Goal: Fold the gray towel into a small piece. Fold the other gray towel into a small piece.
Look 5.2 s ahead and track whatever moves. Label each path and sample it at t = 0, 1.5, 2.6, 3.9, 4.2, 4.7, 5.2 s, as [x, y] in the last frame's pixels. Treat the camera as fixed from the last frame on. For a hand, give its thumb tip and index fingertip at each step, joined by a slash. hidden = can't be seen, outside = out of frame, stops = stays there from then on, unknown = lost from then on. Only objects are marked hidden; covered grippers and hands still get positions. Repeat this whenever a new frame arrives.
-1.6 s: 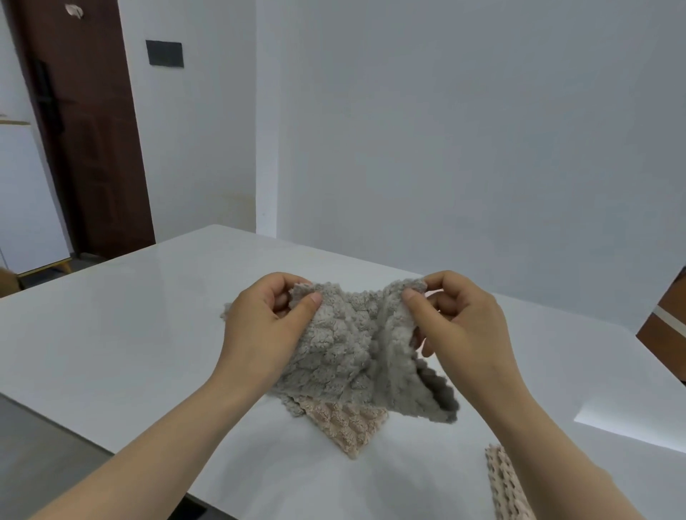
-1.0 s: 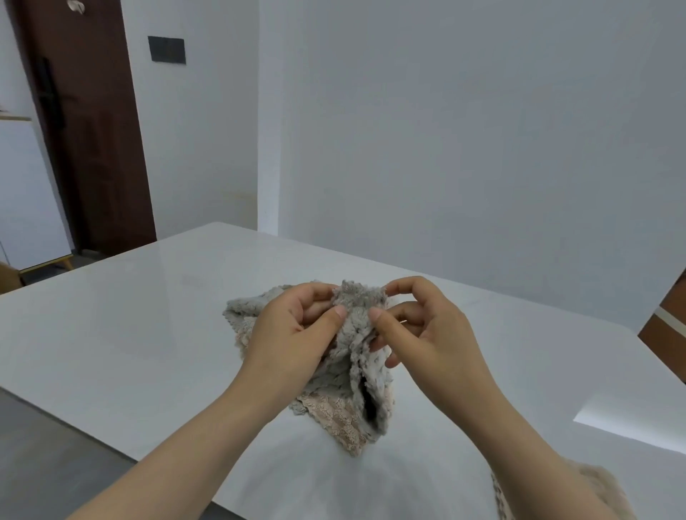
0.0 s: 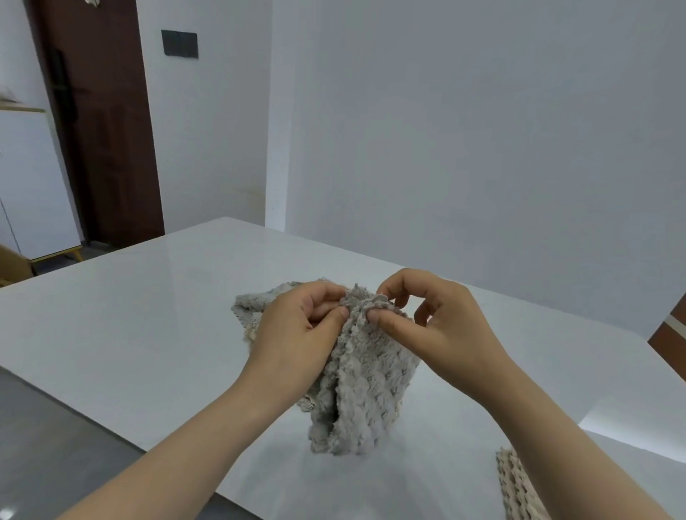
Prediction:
gray textured towel: [364, 381] [346, 357] [343, 327] [158, 336] [145, 338] [146, 342] [152, 334]
left hand: [345, 307]/[354, 292] [324, 297]/[345, 289] [333, 376]/[316, 253] [106, 332]/[125, 298] [93, 327]/[116, 305] [104, 326]/[120, 313] [115, 323]/[133, 301]
right hand: [367, 312]/[377, 310] [396, 320]/[406, 326] [372, 378]/[378, 301] [130, 359]/[164, 324] [113, 353]/[146, 325] [118, 348]/[151, 324] [153, 339]/[175, 321]

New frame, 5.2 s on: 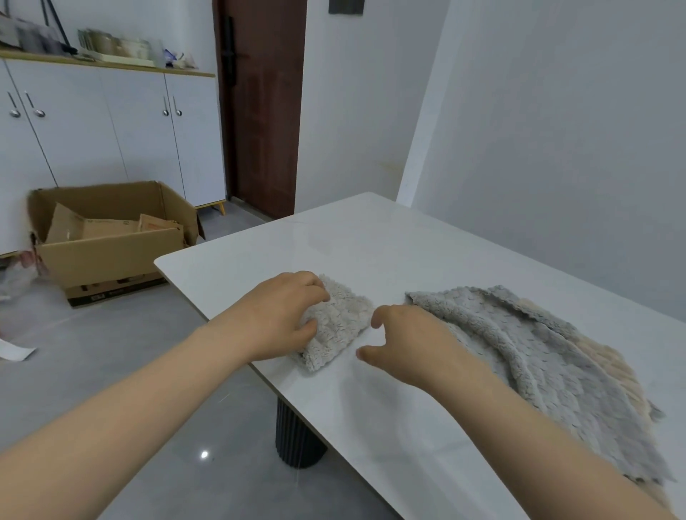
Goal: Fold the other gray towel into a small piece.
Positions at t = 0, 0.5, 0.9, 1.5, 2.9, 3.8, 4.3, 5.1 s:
gray textured towel: [334, 322] [307, 315] stops
gray textured towel: [541, 365] [541, 365] [541, 365] [545, 374] [670, 356] outside [649, 483] [669, 517]
left hand: [324, 313]/[336, 290] [433, 373]/[447, 340] [557, 444]/[565, 407] [579, 474]/[561, 420] [634, 332]/[652, 326] outside [614, 346]/[608, 344] outside
right hand: [360, 340]/[374, 320] [491, 407]/[496, 379] [626, 475]/[610, 422] [663, 495]/[634, 445] outside outside outside outside

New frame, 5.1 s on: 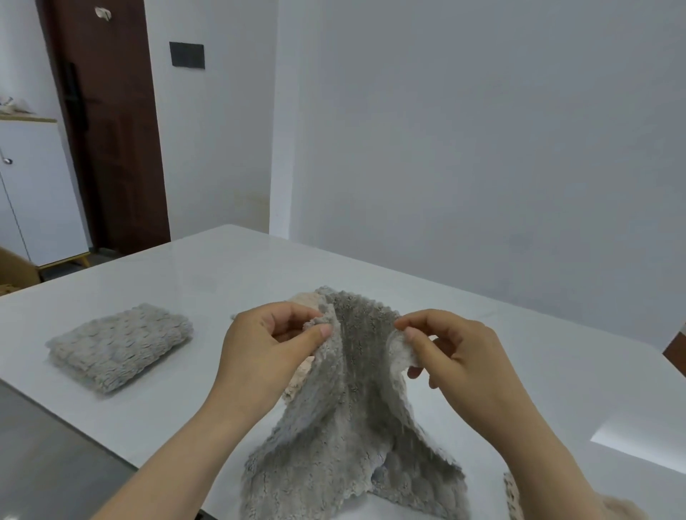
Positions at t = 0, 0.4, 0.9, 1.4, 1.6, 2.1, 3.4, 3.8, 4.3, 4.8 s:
gray textured towel: [354, 413] [353, 417] [349, 426] [344, 429] [344, 430] [345, 434] [337, 342] [338, 340] [305, 362] [335, 364]
left hand: [328, 328]/[325, 319] [333, 326]/[340, 318] [339, 339]/[341, 331] [340, 342]/[344, 338] [342, 343]/[346, 338] [340, 340]/[346, 341] [267, 225]/[276, 230] [265, 207]/[273, 209] [324, 233]/[328, 242] [336, 284]/[328, 269]
right hand: [411, 329]/[394, 331] [392, 349]/[386, 332] [369, 348]/[383, 355] [354, 339]/[364, 348] [352, 338]/[364, 348] [350, 342]/[360, 351] [415, 255]/[424, 253] [426, 237]/[434, 216] [372, 260]/[367, 225] [367, 243]/[367, 253]

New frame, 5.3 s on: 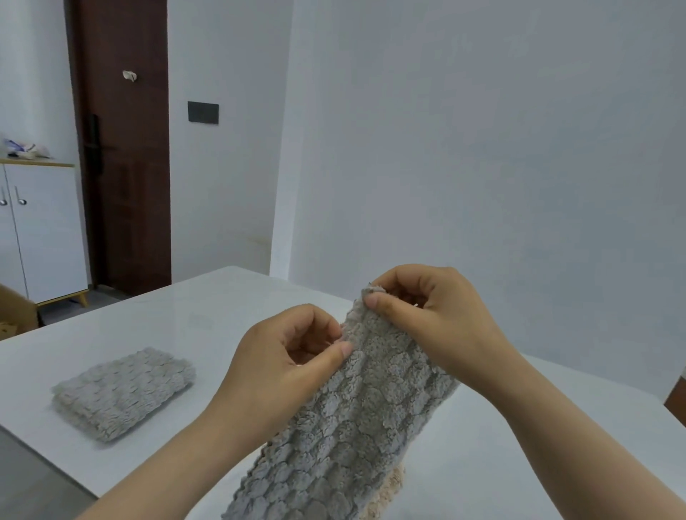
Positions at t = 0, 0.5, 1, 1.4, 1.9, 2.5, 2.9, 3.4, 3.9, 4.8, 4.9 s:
gray textured towel: [348, 418] [370, 400] [381, 386] [386, 381] [377, 382] [364, 395] [357, 404] [364, 395] [364, 415] [359, 437] [360, 438]
left hand: [354, 347]/[342, 343] [344, 375]/[335, 389] [325, 401]/[301, 429] [297, 408]/[286, 424] [257, 381]/[266, 377] [249, 349]/[254, 362] [263, 328]/[267, 339] [321, 325]/[322, 332] [359, 347]/[353, 339] [342, 357]/[356, 356] [344, 360]/[359, 359]
right hand: [367, 294]/[369, 305] [399, 276]/[399, 288] [415, 271]/[415, 281] [436, 272]/[434, 281] [456, 297]/[451, 306] [461, 330]/[456, 341] [452, 340]/[452, 351] [411, 332]/[416, 341] [385, 348]/[389, 351] [365, 364]/[373, 366] [362, 366]/[369, 368]

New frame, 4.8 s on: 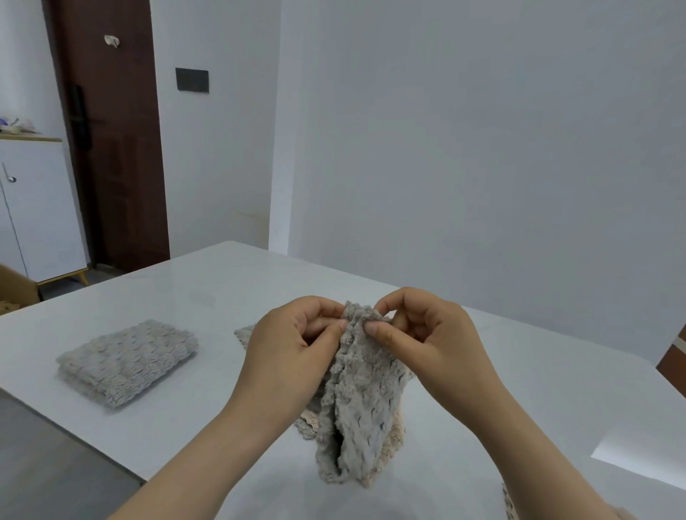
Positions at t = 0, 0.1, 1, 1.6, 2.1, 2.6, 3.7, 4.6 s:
gray textured towel: [361, 395] [363, 396] [348, 383] [344, 387] [340, 376] [353, 373] [509, 417] [649, 443]
left hand: [344, 319]/[358, 317] [346, 322]/[361, 320] [340, 321]/[351, 305] [319, 319]/[325, 310] [304, 309]/[306, 308] [324, 343]/[329, 332] [492, 410]/[488, 377] [637, 443]/[619, 410]
right hand: [367, 326]/[375, 327] [364, 327]/[371, 329] [388, 342]/[393, 340] [396, 359]/[410, 359] [377, 378]/[378, 349] [375, 380]/[372, 361] [546, 415]/[529, 403] [685, 445]/[662, 422]

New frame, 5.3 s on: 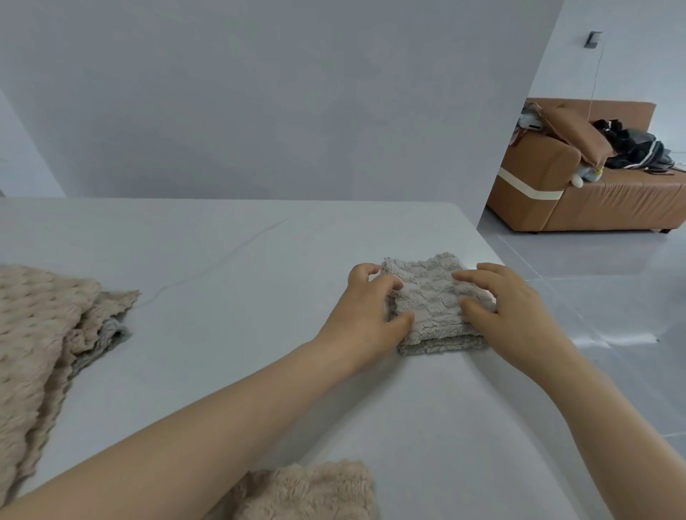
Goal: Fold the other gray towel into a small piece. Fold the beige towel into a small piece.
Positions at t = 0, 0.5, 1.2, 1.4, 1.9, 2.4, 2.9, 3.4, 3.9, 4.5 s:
gray textured towel: [434, 303] [411, 307] [411, 307] [411, 307] [411, 307] [411, 307] [411, 307] [411, 307] [411, 307] hidden
beige textured towel: [38, 348] [38, 348] [38, 348] [38, 348] [38, 348] [49, 345] [45, 345] [26, 332] [1, 279] outside
left hand: [413, 311]/[402, 285] [289, 337]/[293, 294] outside outside outside outside outside outside unknown
right hand: [463, 295]/[451, 272] [370, 312]/[356, 282] outside outside outside outside outside outside unknown

